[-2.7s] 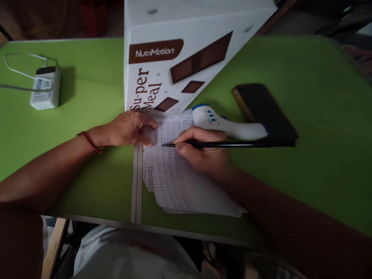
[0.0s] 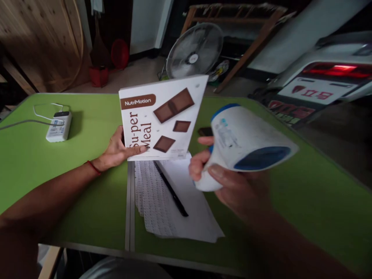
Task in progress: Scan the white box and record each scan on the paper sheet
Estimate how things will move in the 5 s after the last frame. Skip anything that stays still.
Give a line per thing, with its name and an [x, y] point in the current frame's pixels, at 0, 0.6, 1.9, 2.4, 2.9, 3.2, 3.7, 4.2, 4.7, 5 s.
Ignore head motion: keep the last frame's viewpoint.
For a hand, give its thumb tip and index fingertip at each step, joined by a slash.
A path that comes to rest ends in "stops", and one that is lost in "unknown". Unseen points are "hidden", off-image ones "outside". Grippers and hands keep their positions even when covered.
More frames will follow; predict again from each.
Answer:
white NutriMotion Super Meal box: [160, 120] [169, 135] [171, 135] [166, 119] [154, 115] [154, 112] [157, 114] stops
black pen: [171, 189] [171, 189] [171, 189] [171, 189] [171, 189] [171, 189] [173, 180] [189, 175] [194, 171] [194, 169]
white and blue thermometer-style scanner: [235, 145] [194, 159] [192, 160] [194, 154] [190, 154] [192, 154] [198, 158] stops
left hand: [147, 150]/[139, 131] [151, 162]/[143, 135] [153, 163]/[141, 138] [148, 153]/[138, 130] [141, 144]/[131, 120] [141, 142]/[127, 118] [154, 157]/[149, 150] [148, 171]/[149, 160] [152, 171]/[150, 162] [149, 166]/[150, 163]
right hand: [193, 162]/[189, 148] [170, 167]/[170, 163] [164, 168]/[170, 168] [170, 169]/[174, 162] [192, 163]/[186, 154] [198, 161]/[188, 150] [163, 175]/[161, 173] [169, 162]/[165, 165] [168, 167]/[168, 168] [168, 166]/[167, 168]

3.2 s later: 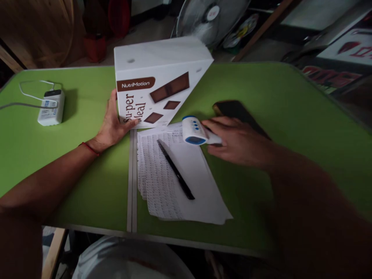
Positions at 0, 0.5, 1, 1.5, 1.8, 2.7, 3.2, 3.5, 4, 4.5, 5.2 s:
black pen: [176, 170] [182, 164] [214, 160] [222, 153] [219, 151] [212, 154] [212, 152] [213, 152] [214, 153] [215, 153] [211, 154]
white and blue thermometer-style scanner: [199, 133] [208, 137] stops
left hand: [142, 121]/[125, 94] [156, 138]/[151, 130] [150, 153]/[151, 142] [154, 154]/[151, 144] [151, 149]/[152, 145] [149, 146]/[151, 142] stops
right hand: [205, 140]/[194, 129] [166, 157]/[164, 155] [174, 143]/[168, 147] [172, 149]/[172, 149] [172, 147]/[170, 149] [166, 150]/[166, 153] [167, 150]/[167, 152] [168, 150]/[168, 151] [169, 150]/[169, 152] [171, 149]/[170, 151] [165, 150]/[166, 153]

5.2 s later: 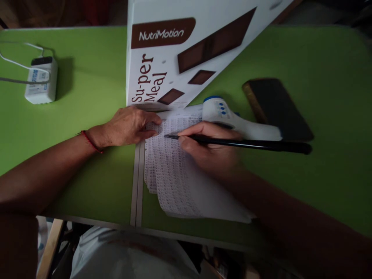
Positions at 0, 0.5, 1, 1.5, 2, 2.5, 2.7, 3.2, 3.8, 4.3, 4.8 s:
black pen: [231, 142] [233, 143] [236, 141] [237, 143] [239, 141] [240, 142] [235, 143] [233, 145] [236, 143] [239, 144] [240, 142]
right hand: [176, 136]/[177, 140] [180, 139]/[177, 143] [181, 138]/[179, 141] [182, 139]/[180, 141] [181, 137]/[183, 140] [180, 136]/[182, 142] [180, 139]/[180, 142] [177, 140]/[178, 143] [182, 141]/[180, 144] stops

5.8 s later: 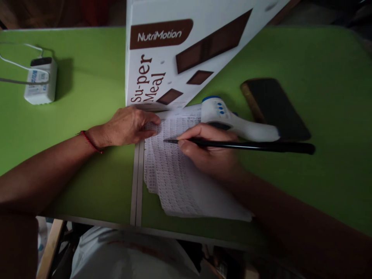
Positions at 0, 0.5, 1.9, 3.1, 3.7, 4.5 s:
black pen: [232, 145] [235, 144] [242, 143] [234, 145] [239, 146] [244, 143]
right hand: [174, 140]/[177, 146] [181, 142]/[180, 147] [184, 140]/[184, 145] [178, 143]/[179, 148] [179, 143]/[181, 148] [179, 141]/[185, 148]

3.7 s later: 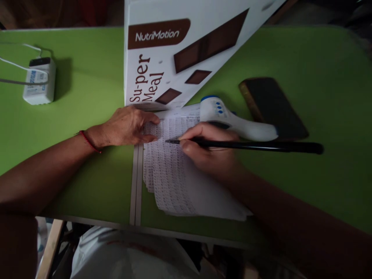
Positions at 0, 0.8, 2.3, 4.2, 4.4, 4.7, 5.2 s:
white NutriMotion Super Meal box: [180, 47] [180, 47] [180, 47] [169, 53] [182, 52] [192, 85] [190, 85]
black pen: [236, 145] [241, 142] [236, 145] [194, 168] stops
white and blue thermometer-style scanner: [234, 122] [234, 122] [234, 122] [214, 110] [226, 110] [293, 112] [259, 111]
left hand: [161, 137]/[157, 128] [160, 138]/[157, 128] [158, 138]/[156, 128] [149, 100]/[130, 71] [153, 104]/[136, 80] [159, 123]/[147, 92] [160, 125]/[148, 91]
right hand: [178, 142]/[180, 147] [178, 141]/[184, 148] [175, 142]/[181, 149] [223, 122]/[228, 113] unknown

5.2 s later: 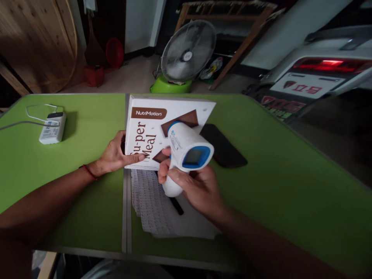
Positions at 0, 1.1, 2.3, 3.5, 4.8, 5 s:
white NutriMotion Super Meal box: [162, 133] [163, 132] [150, 112] stops
black pen: [174, 201] [174, 201] [174, 201] [192, 168] [195, 170] [197, 168]
white and blue thermometer-style scanner: [185, 154] [187, 156] [187, 153] [192, 155] stops
left hand: [145, 159]/[136, 135] [144, 159]/[136, 136] [130, 140]/[115, 110] [148, 182]/[145, 163] [213, 274]/[243, 253] [222, 273]/[242, 252]
right hand: [160, 169]/[163, 159] [161, 169]/[162, 159] [192, 162]/[181, 151] [166, 158]/[156, 160] [164, 172]/[161, 172] [166, 172]/[163, 171]

